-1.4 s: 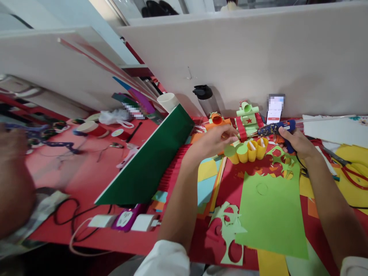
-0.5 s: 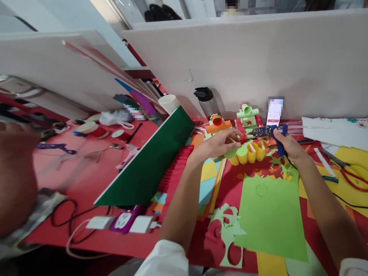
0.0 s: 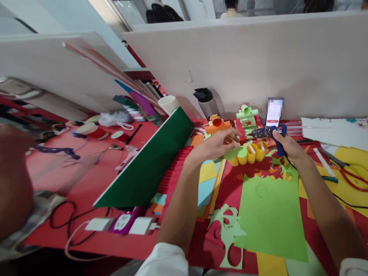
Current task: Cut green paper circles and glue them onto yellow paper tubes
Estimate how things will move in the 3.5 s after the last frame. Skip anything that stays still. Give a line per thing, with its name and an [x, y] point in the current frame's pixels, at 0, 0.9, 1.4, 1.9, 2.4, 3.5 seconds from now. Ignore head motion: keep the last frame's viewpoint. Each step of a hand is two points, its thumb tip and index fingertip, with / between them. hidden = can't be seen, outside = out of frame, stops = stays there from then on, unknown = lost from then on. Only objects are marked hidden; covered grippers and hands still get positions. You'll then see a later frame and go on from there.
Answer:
blue hot glue gun: [271, 133] [271, 133] [272, 132] [270, 132] [282, 133] [269, 138]
left hand: [241, 145]/[242, 140] [246, 144]/[245, 141] [243, 164]/[243, 138] [239, 157]/[247, 140] [239, 160]/[240, 141] [233, 161]/[240, 143]
right hand: [267, 129]/[265, 133] [270, 130]/[264, 133] [269, 128]/[264, 134] [269, 128]/[263, 134] [276, 134]/[279, 143] [261, 142]/[270, 150]

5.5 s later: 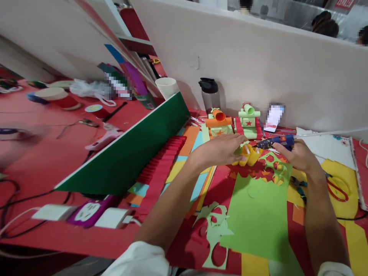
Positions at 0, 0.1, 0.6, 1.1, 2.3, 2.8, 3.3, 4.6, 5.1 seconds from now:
blue hot glue gun: [278, 143] [278, 143] [279, 142] [279, 144] [278, 145] [274, 147] [270, 146] [273, 142] [274, 143]
green paper circle: [244, 144] [244, 144] [244, 145] [245, 145] [232, 140] hidden hidden hidden [232, 141]
left hand: [243, 157]/[246, 144] [242, 157]/[247, 144] [243, 157]/[246, 146] [242, 155]/[245, 147] [235, 145]/[236, 138] unknown
right hand: [273, 144]/[276, 150] [274, 144]/[275, 150] [273, 143]/[275, 149] [273, 147]/[277, 154] [272, 148]/[281, 157] [268, 150]/[281, 159] [264, 148]/[269, 155] [268, 143]/[280, 154] [268, 144]/[274, 153]

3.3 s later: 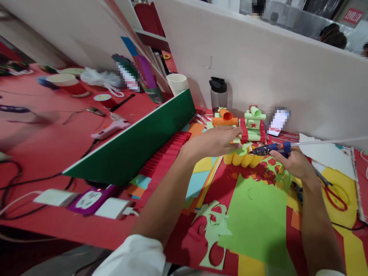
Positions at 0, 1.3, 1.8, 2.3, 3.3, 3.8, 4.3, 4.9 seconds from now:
blue hot glue gun: [274, 150] [278, 146] [278, 147] [280, 149] [286, 146] [286, 146] [292, 139] [277, 140]
green paper circle: hidden hidden [237, 142] [238, 142] [256, 185] [255, 182] [255, 176] [252, 148]
right hand: [269, 151]/[272, 158] [273, 146]/[283, 158] [273, 148]/[278, 157] [275, 151]/[285, 161] [279, 149]/[287, 159] [283, 145]/[290, 159] [295, 135]/[282, 139] [280, 135]/[268, 142]

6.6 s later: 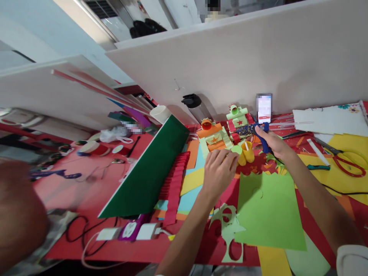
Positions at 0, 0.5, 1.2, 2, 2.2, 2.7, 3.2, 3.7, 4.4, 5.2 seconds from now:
left hand: [238, 155]/[237, 157] [228, 148]/[228, 150] [235, 156]/[236, 158] [216, 153]/[221, 152] [218, 157]/[225, 152] [237, 157]/[230, 146] [237, 155]/[230, 143] [234, 157]/[230, 146] [237, 167]/[239, 154] [235, 146]/[232, 150]

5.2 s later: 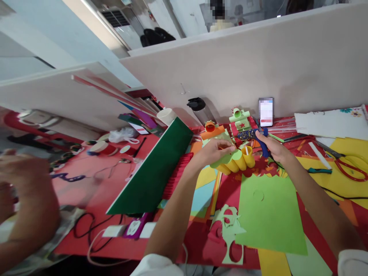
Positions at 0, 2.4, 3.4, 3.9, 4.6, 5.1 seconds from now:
blue hot glue gun: [255, 136] [263, 128] [287, 120] [278, 125] [271, 131] [284, 124]
green paper circle: hidden [242, 176] [242, 177] [243, 175] [232, 140] [246, 139]
left hand: [238, 148]/[235, 152] [238, 177]/[242, 177] [238, 176]/[236, 181] [237, 177]/[239, 179] [230, 140]/[233, 140] [244, 142]/[247, 144]
right hand: [253, 131]/[249, 138] [261, 123]/[254, 133] [281, 120]/[283, 127] [272, 127]/[273, 133] [263, 134]/[271, 140] [278, 126]/[292, 137]

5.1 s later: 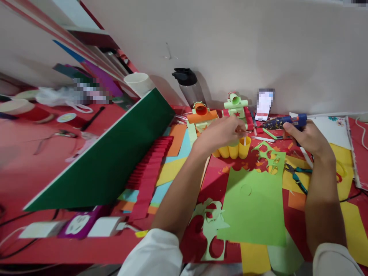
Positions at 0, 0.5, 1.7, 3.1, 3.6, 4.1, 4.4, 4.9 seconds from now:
blue hot glue gun: [287, 123] [275, 127] [274, 128] [278, 131] [279, 132] [276, 133] [273, 133] [269, 133]
green paper circle: [242, 132] [237, 134] stops
left hand: [240, 134]/[242, 136] [236, 130]/[236, 136] [234, 140]/[233, 136] stops
right hand: [281, 123]/[292, 137] [270, 129]/[275, 137] [266, 129]/[275, 138] [272, 133]/[285, 142] [273, 134]/[283, 142] [270, 135]/[281, 143] [267, 135]/[280, 143] [263, 135]/[266, 139]

